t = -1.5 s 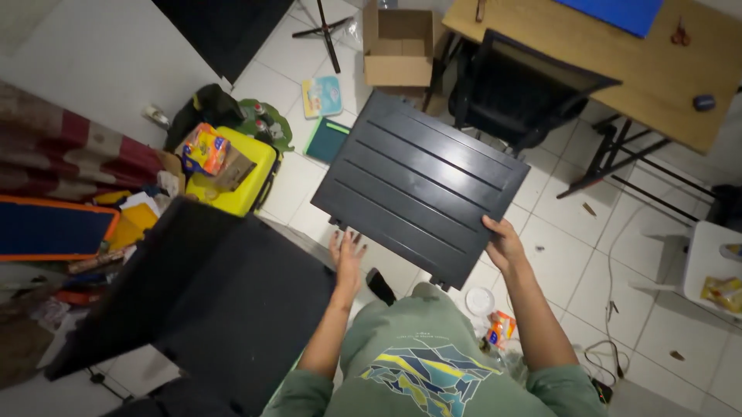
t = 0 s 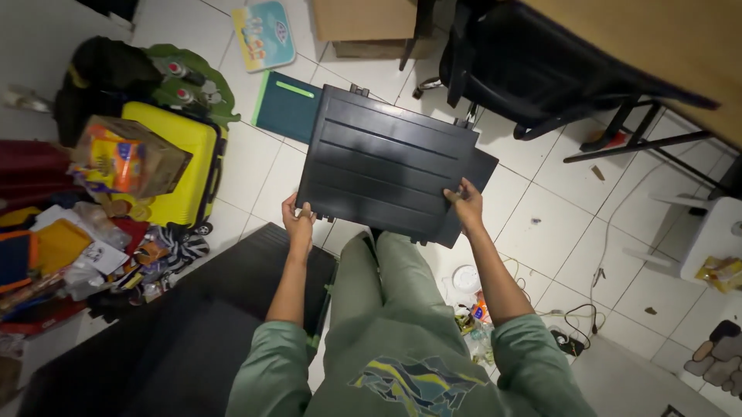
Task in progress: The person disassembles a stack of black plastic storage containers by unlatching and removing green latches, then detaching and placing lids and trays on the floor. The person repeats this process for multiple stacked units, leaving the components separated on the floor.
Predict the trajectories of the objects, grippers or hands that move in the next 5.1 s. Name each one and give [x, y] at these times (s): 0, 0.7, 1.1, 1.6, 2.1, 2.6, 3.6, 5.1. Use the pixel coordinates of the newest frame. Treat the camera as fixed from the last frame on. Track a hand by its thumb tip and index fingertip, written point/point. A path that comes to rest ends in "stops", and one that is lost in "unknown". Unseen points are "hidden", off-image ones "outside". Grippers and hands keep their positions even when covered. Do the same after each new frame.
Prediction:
ribbed black plastic panel: [388, 166] [379, 148] [375, 157] [363, 163] [365, 163] [368, 159] [354, 157] [354, 157]
left hand: [307, 204]/[298, 194] [323, 162]/[316, 155] [326, 165]/[320, 160] [314, 171]/[308, 165] [313, 169]/[309, 164] [315, 170]/[307, 166] [348, 213]/[345, 208] [254, 285]/[250, 279]
right hand: [447, 193]/[455, 179] [419, 162]/[422, 158] [411, 166]/[412, 161] [398, 173]/[402, 167] [398, 174]/[399, 171] [399, 172]/[410, 165] [368, 211]/[363, 198] [244, 279]/[230, 277]

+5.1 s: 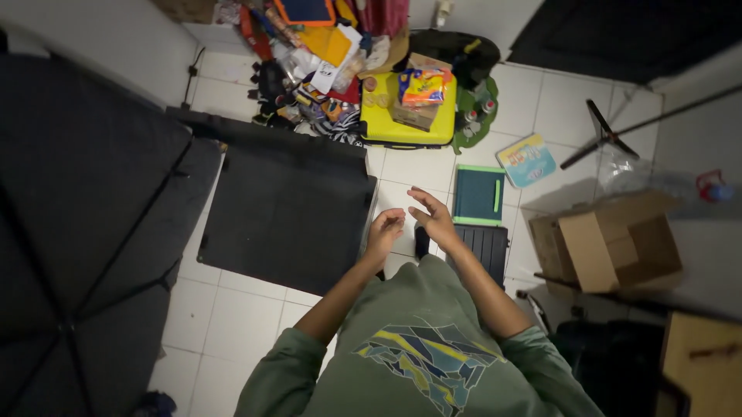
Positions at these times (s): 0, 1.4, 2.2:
left hand: [400, 221]/[401, 213] [423, 151]/[405, 155] [438, 154]/[426, 158]
right hand: [410, 211]/[408, 195] [399, 135]/[389, 126] [450, 161]/[427, 151]

